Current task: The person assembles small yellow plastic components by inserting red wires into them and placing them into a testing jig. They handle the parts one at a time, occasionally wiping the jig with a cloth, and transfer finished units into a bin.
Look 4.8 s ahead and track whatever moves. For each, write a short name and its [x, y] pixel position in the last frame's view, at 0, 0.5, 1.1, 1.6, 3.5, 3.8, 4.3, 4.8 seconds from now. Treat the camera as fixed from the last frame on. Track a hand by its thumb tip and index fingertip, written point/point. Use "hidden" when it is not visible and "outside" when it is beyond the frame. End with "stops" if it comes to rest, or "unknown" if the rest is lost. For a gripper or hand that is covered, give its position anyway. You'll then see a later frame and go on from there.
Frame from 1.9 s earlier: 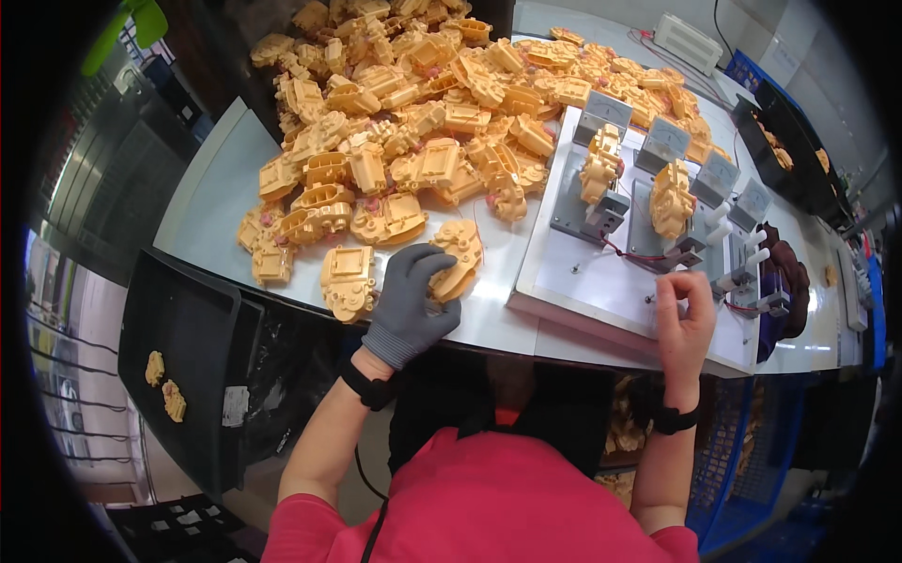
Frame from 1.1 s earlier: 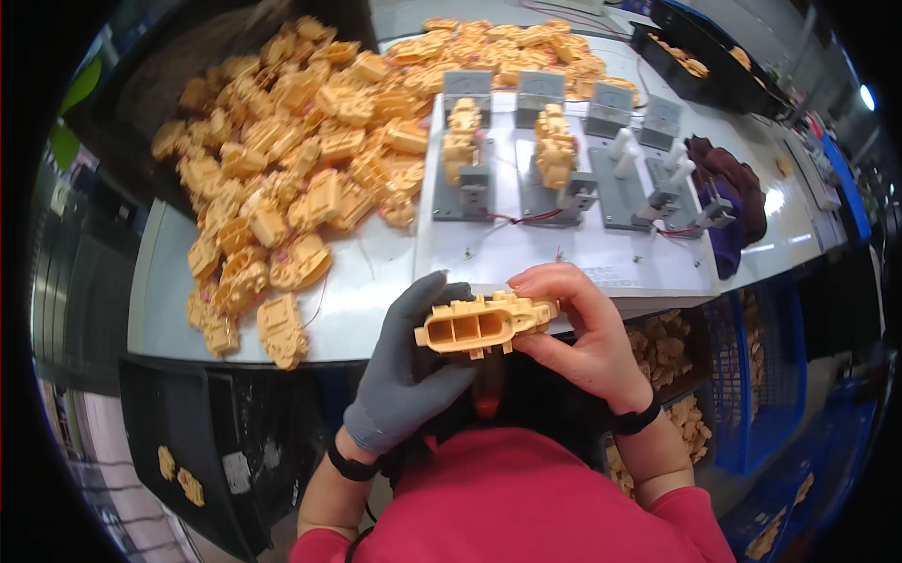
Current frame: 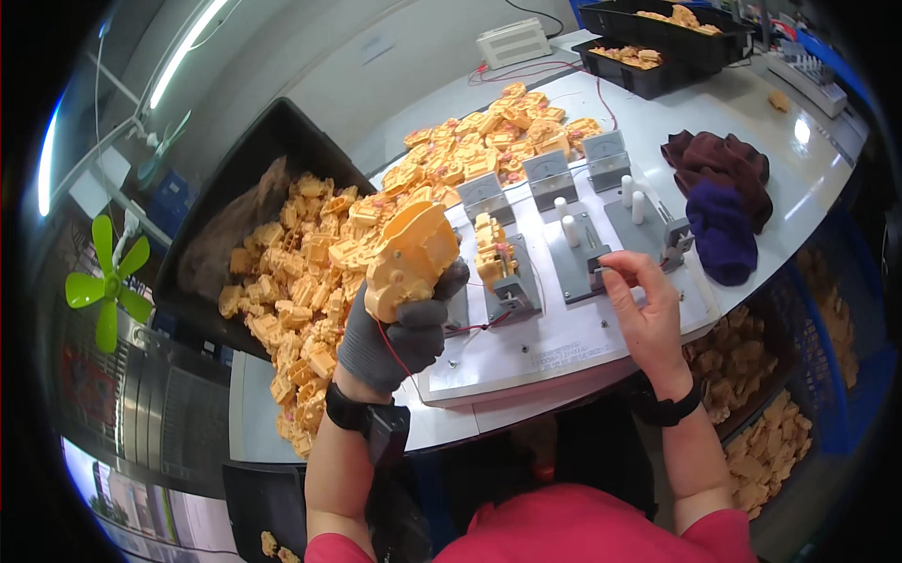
yellow plastic gearbox with red wire: [411, 258] [483, 192] [575, 236] [567, 228] stops
yellow plastic gearbox with red wire: [300, 429] [300, 429] hidden hidden [352, 433] [353, 397] [381, 389] [389, 383]
left hand: [390, 251]/[466, 259] [489, 170]/[463, 148] [590, 199]/[557, 182] [515, 306]/[503, 242] [378, 444]/[349, 426] [382, 415]/[348, 393] [361, 397]/[386, 377] [409, 405]/[379, 377]
right hand: [607, 275]/[607, 261] [595, 293]/[602, 288] [596, 292]/[605, 287] [631, 261]/[635, 246] [633, 310]/[641, 309] [628, 311]/[636, 308] [626, 313]/[633, 309] unknown

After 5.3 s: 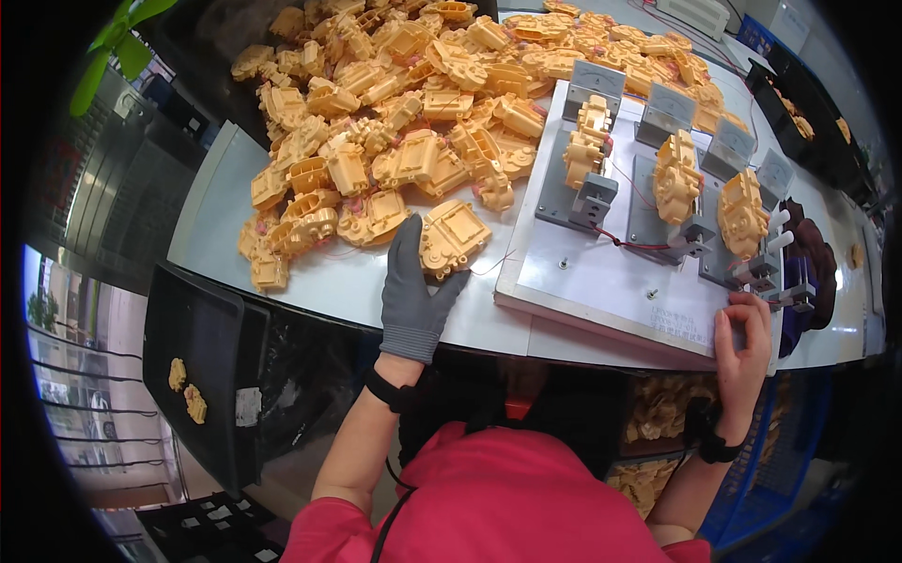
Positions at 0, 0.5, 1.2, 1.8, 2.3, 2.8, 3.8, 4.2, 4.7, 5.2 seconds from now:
left hand: [462, 271]/[415, 217] [465, 299]/[447, 264] [559, 309]/[558, 269] [558, 309]/[556, 270] [541, 305]/[542, 270] [533, 302]/[537, 271] [534, 304]/[538, 275] [534, 306]/[538, 276] [532, 306]/[532, 280] [512, 309]/[520, 295]
right hand: [724, 318]/[730, 318] [730, 326]/[735, 323] [730, 326]/[735, 325] [731, 322]/[735, 322] [723, 323]/[728, 318] [721, 320]/[725, 318] [647, 303]/[653, 291] [646, 306]/[653, 298] [649, 306]/[653, 296] [653, 318]/[658, 305]

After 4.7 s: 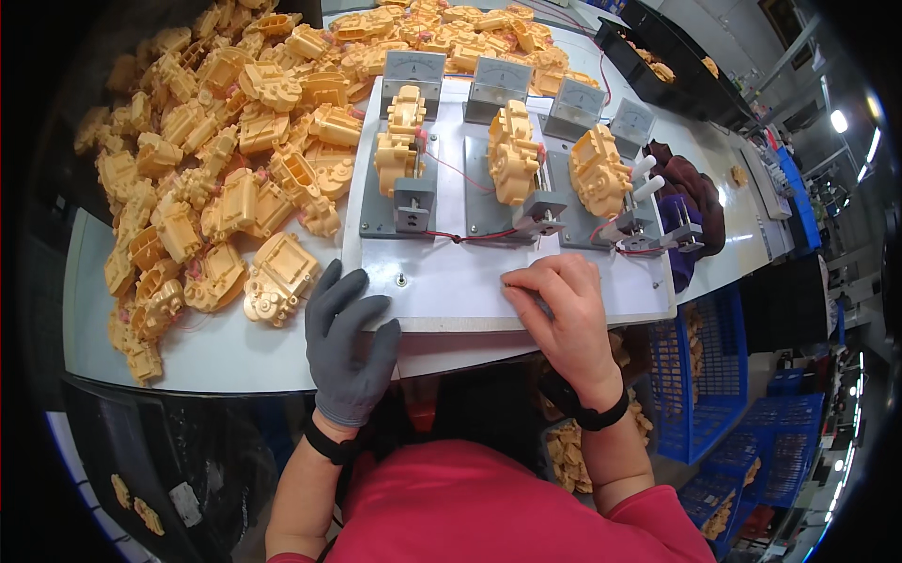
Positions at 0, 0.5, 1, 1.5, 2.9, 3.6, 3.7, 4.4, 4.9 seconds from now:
left hand: [390, 327]/[381, 302] [371, 335]/[373, 321] [379, 342]/[377, 311] [400, 304]/[398, 289] [398, 300]/[397, 286] [398, 298]/[396, 285] [396, 298]/[395, 285] [361, 289]/[360, 281] [356, 289]/[354, 278]
right hand: [515, 293]/[515, 282] [522, 303]/[523, 290] [599, 291]/[602, 285] [599, 288]/[604, 283] [535, 299]/[542, 283] [517, 297]/[524, 290] [517, 296]/[523, 290] [496, 300]/[512, 289] [493, 298]/[512, 287]

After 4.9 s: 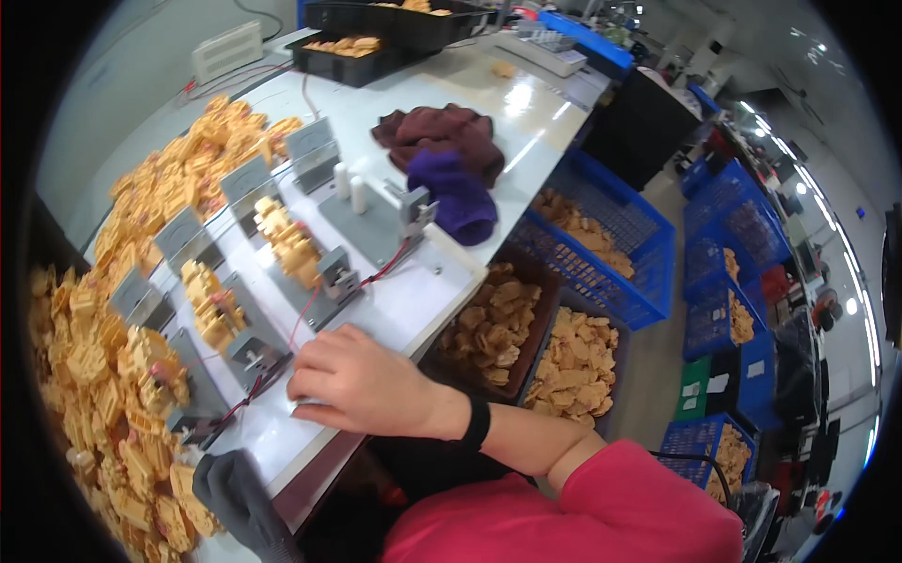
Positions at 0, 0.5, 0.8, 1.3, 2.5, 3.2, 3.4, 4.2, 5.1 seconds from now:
purple cloth: [454, 194] [454, 194] [454, 194] [454, 194] [522, 201] [394, 296] [394, 332] [318, 429] [278, 492]
left hand: [238, 467]/[231, 459] [259, 460]/[249, 453] [266, 459]/[249, 450] [265, 457]/[249, 449] [254, 462]/[242, 454] [257, 461]/[243, 454] [259, 459]/[244, 453] [260, 455]/[246, 446] [253, 453]/[224, 434]
right hand: [304, 414]/[306, 396] [321, 453]/[320, 438] [260, 505]/[283, 491] [320, 499]/[232, 373] [579, 149]/[553, 141] [433, 332]/[409, 295] [450, 374]/[420, 344] [390, 460]/[342, 443] [371, 485]/[346, 477]

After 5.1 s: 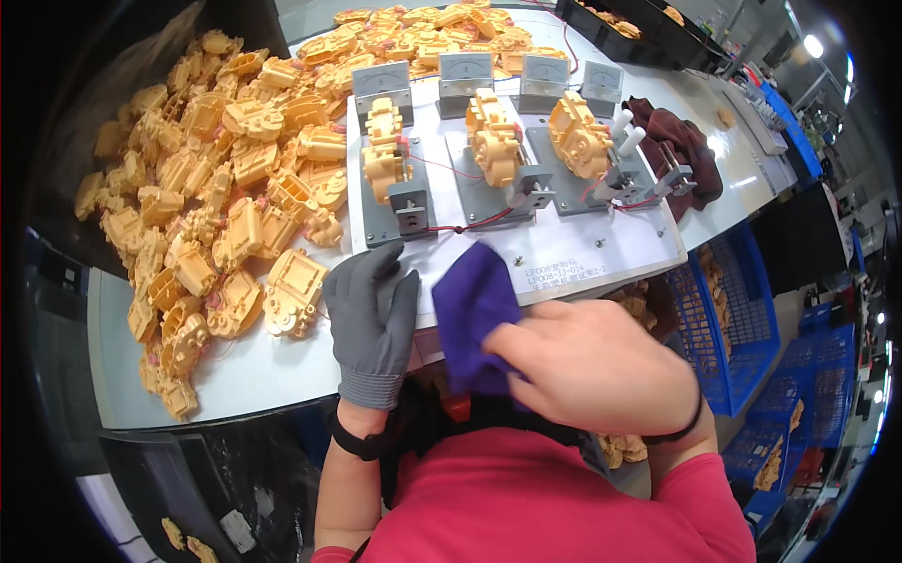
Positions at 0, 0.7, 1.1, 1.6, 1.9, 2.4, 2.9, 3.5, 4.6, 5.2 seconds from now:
purple cloth: [475, 315] [745, 190] [695, 179] [676, 187] stops
left hand: [411, 281]/[397, 247] [404, 286]/[398, 262] [388, 293]/[386, 279] [391, 303]/[387, 292] [410, 297]/[405, 285] [412, 296]/[406, 281] [384, 299]/[383, 288] [386, 293]/[384, 284] [432, 285]/[420, 268] [435, 285]/[423, 267]
right hand: [531, 366]/[513, 346] [790, 211]/[785, 181] [688, 194]/[692, 175] [657, 208]/[662, 188] [683, 207]/[688, 188] [571, 280]/[573, 262] [513, 259]/[527, 251] [510, 259]/[525, 254] [475, 292]/[486, 242] [426, 272]/[447, 199]

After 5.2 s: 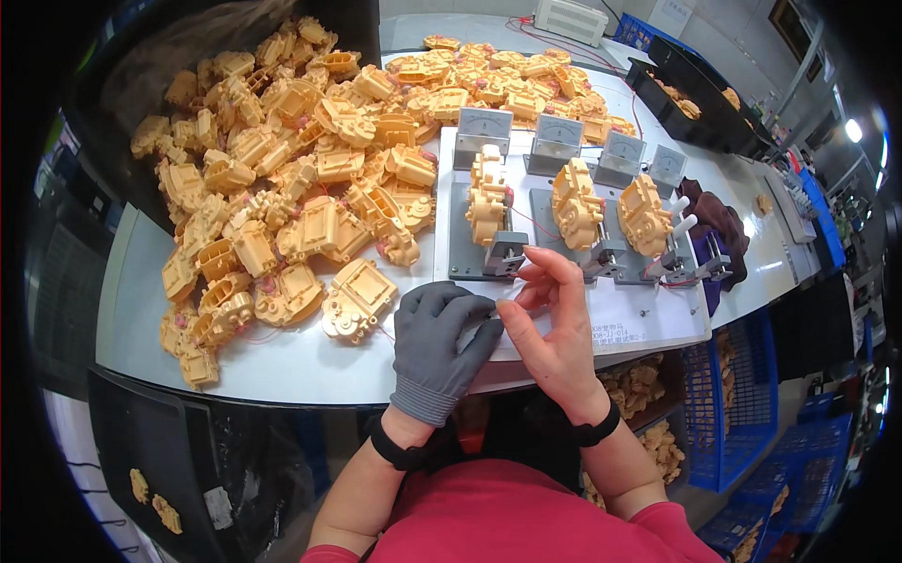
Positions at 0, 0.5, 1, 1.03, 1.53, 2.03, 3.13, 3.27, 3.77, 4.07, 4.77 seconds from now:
yellow plastic gearbox with red wire: [488, 193] [488, 193] [488, 193] [488, 193] [488, 193] [456, 122] [611, 505] hidden hidden hidden hidden
left hand: [495, 324]/[488, 306] [495, 324]/[487, 311] [488, 326]/[482, 309] [487, 326]/[479, 308] [437, 302]/[431, 279] [434, 107]/[441, 59] [522, 361]/[515, 291] [503, 353]/[495, 286] [402, 340]/[386, 307] [417, 343]/[425, 321] [452, 347]/[459, 332]
right hand: [495, 311]/[528, 251] [500, 310]/[530, 252] [494, 315]/[522, 254] [494, 314]/[522, 254] [476, 305]/[493, 248] [449, 311]/[469, 264] [595, 491]/[593, 493] [575, 471]/[571, 472] [631, 381]/[618, 376] [641, 401]/[636, 380] [567, 318]/[574, 314]

